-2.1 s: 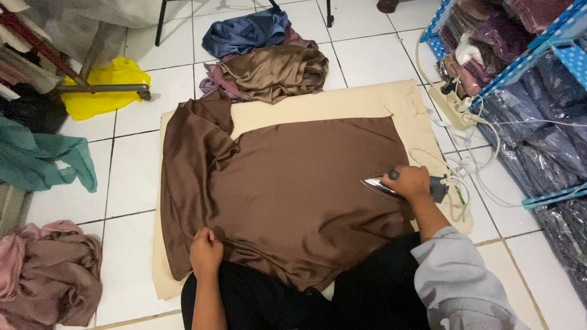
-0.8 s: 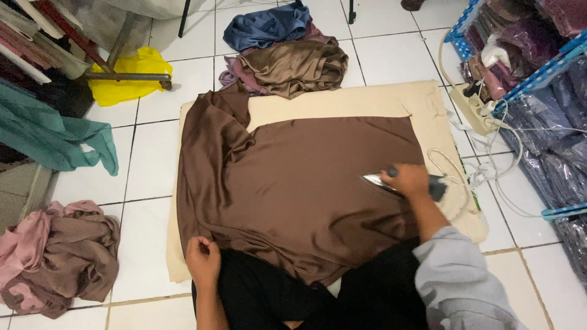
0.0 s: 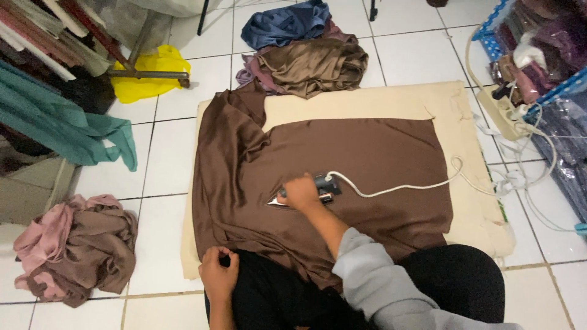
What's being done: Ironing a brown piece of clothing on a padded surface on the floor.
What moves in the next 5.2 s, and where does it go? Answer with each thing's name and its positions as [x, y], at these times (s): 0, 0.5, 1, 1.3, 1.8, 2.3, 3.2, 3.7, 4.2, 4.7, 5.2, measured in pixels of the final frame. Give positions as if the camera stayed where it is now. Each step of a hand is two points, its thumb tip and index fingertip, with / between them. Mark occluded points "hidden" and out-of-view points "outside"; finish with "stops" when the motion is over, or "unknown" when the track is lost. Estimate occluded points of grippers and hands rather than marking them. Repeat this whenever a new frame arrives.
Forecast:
dark grey corded clothes iron: [305, 192] [391, 183] [412, 186] [325, 190] [329, 182] [440, 185] [520, 193] [513, 194] [529, 165] [493, 170] [496, 164]
left hand: [233, 256]/[226, 256] [229, 255]/[225, 255] [235, 252]/[230, 253] [235, 254]/[230, 255] [232, 254]/[227, 257] [235, 252]/[231, 254] [232, 254]/[226, 257] [233, 252]/[228, 255] [234, 252]/[229, 256] [235, 253]/[229, 255] [241, 242]/[236, 239]
right hand: [280, 194]/[293, 190] [368, 175]/[382, 177] [390, 177]/[407, 178] [303, 187]/[316, 191] [304, 178]/[319, 177] [420, 171]/[438, 174] [564, 202]/[543, 199] [547, 201]/[532, 199] [563, 174]/[546, 169] [524, 176]/[504, 178] [524, 183]/[533, 188]

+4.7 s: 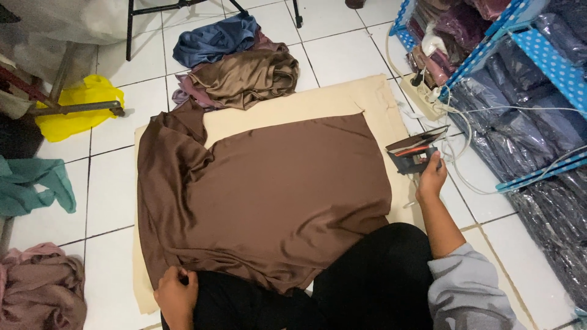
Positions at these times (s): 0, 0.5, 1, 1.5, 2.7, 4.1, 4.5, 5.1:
dark brown satin garment: [263, 195] [263, 195] [267, 198] [260, 186] [258, 172] [274, 171] [274, 174] [265, 175]
left hand: [190, 276]/[183, 279] [195, 263]/[189, 262] [197, 196]/[202, 180] [186, 167]/[186, 171] [192, 136]/[179, 130] [210, 242]/[208, 244] [209, 225]/[200, 223] [214, 230]/[214, 220]
right hand: [439, 154]/[426, 158] [438, 160]/[445, 163] [364, 158]/[362, 154] [352, 131]/[353, 131] [331, 92]/[335, 94] [399, 203]/[398, 204] [398, 175]/[404, 179] [448, 144]/[438, 153]

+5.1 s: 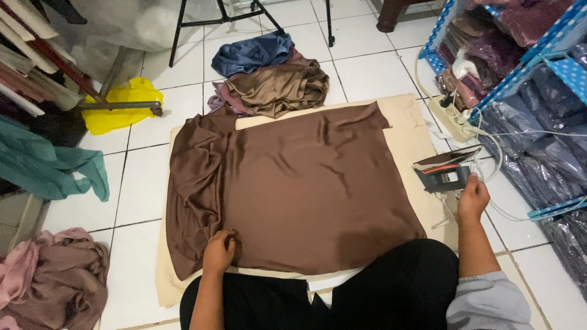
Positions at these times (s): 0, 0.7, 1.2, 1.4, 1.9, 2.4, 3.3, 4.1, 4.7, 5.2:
dark grey corded clothes iron: [446, 171] [334, 198] [363, 192] [386, 191] [312, 192] [317, 179] [293, 170] [369, 158] [304, 177] [321, 182]
right hand: [476, 175]/[464, 182] [310, 197]/[328, 201] [343, 186]/[359, 190] [368, 182]/[382, 185] [290, 189]/[304, 193] [296, 172]/[308, 180] [272, 165]/[287, 166] [351, 143]/[367, 152] [282, 171]/[298, 174] [301, 174]/[316, 177]

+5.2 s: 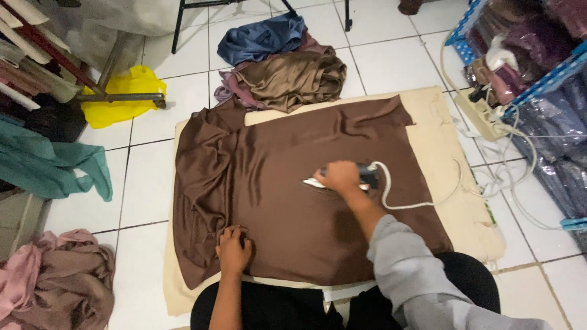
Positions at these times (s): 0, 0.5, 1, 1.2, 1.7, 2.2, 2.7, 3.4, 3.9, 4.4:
dark grey corded clothes iron: [342, 179] [403, 187] [304, 213] [306, 214] [406, 207] [350, 225] [338, 228] [421, 213] [338, 227] [380, 214]
left hand: [247, 243]/[241, 229] [252, 245]/[244, 234] [239, 235]/[239, 241] [237, 235]/[237, 243] [242, 237]/[240, 241] [272, 278]/[267, 263] [263, 273]/[261, 271] [267, 276]/[265, 276] [271, 275]/[282, 256] [271, 279]/[271, 277]
right hand: [321, 170]/[337, 174] [383, 175]/[400, 179] [280, 212]/[293, 214] [281, 213]/[296, 215] [384, 196]/[399, 199] [327, 221]/[342, 225] [314, 223]/[329, 228] [401, 197]/[415, 207] [315, 220]/[330, 226] [356, 202]/[370, 210]

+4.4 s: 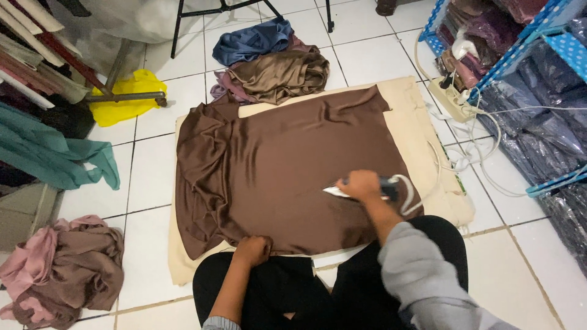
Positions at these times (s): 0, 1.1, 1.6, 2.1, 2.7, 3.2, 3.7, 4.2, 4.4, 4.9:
dark grey corded clothes iron: [363, 189] [313, 187] [394, 169] [323, 176] [306, 166] [399, 156] [338, 165] [310, 183] [356, 177] [385, 185]
left hand: [266, 252]/[266, 251] [259, 222]/[245, 208] [258, 221]/[243, 210] [253, 222]/[243, 213] [251, 223]/[242, 214] [251, 223]/[241, 214] [252, 223]/[242, 214] [248, 223]/[237, 213] [255, 222]/[238, 212] [261, 227]/[242, 210]
right hand: [341, 179]/[355, 187] [291, 182]/[305, 189] [377, 155]/[388, 161] [301, 171]/[314, 176] [282, 157]/[295, 164] [385, 136]/[395, 146] [320, 156]/[330, 163] [287, 178]/[300, 183] [336, 167]/[349, 175] [364, 173]/[377, 180]

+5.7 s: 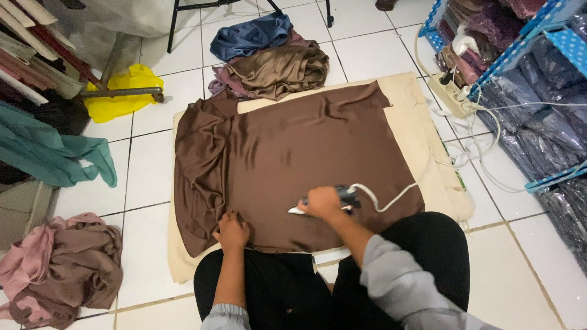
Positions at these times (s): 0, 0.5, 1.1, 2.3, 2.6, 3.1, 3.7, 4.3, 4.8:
dark grey corded clothes iron: [326, 203] [399, 185] [292, 188] [368, 150] [302, 179] [355, 176] [356, 187] [268, 184] [333, 151]
right hand: [303, 202]/[316, 205] [380, 174]/[395, 182] [270, 186]/[283, 190] [350, 139]/[366, 143] [280, 176]/[294, 179] [336, 165]/[347, 173] [336, 178]/[351, 184] [243, 180]/[257, 183] [314, 137]/[325, 145]

